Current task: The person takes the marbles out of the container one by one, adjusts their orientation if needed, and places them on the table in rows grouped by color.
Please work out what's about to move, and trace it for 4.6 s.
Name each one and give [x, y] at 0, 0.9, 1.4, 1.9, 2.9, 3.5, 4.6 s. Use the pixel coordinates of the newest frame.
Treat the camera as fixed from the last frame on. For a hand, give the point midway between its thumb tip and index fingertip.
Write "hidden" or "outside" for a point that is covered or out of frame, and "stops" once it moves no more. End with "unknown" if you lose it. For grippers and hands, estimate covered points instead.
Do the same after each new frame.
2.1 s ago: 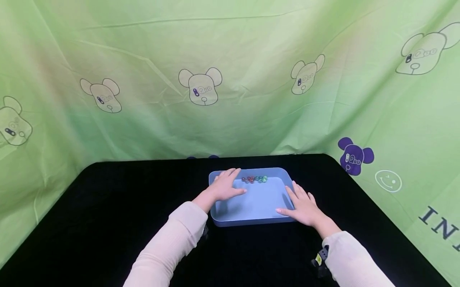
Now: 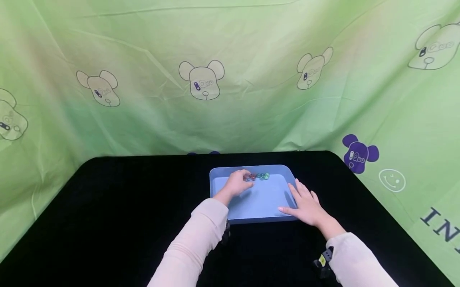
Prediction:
left hand: [264, 179] [263, 178] [261, 178] [262, 177] [260, 179] [259, 178] [255, 176]

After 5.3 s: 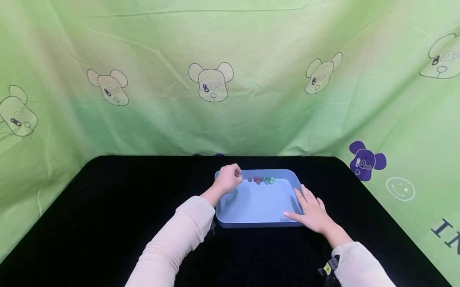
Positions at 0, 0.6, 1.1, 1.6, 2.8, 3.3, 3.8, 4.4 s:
dark glass marble: [238, 174] [230, 174] [219, 173] [209, 173] [200, 178] stops
left hand: [253, 176] [246, 176] [234, 174] [224, 173] [215, 178] [214, 180] stops

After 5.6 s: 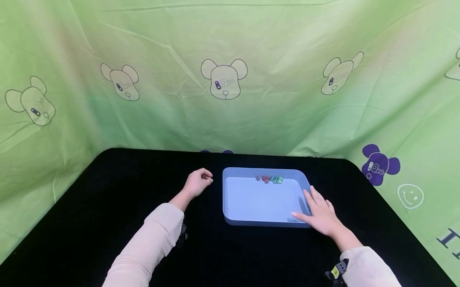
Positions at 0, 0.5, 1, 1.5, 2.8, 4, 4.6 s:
left hand: [224, 178] [234, 177] [246, 177] [254, 178] [272, 176] stops

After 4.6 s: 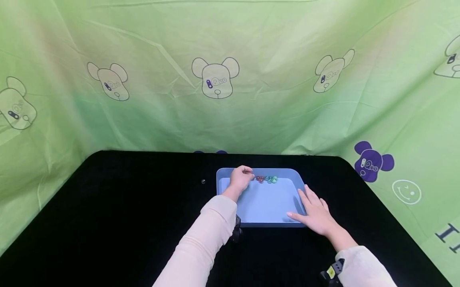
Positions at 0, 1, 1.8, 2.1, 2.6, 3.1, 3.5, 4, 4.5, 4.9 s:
dark glass marble: [253, 178] [252, 178] [251, 178] [248, 178] [248, 176] [248, 175] [246, 176] [241, 177] [235, 177] [228, 176]
left hand: [266, 173] [266, 175] [264, 178] [262, 180] [262, 178] [264, 176] [262, 177] [257, 177] [250, 177] [243, 176]

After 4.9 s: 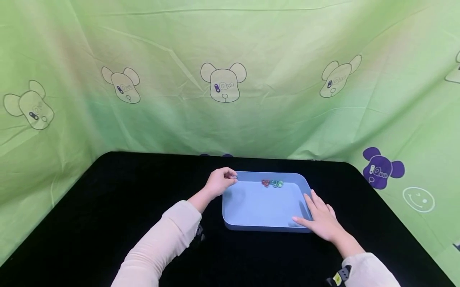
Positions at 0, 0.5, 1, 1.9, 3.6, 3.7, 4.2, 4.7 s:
dark glass marble: [234, 178] [223, 175] [213, 174] [198, 177] [195, 181] stops
left hand: [249, 178] [239, 176] [228, 175] [213, 178] [211, 181] stops

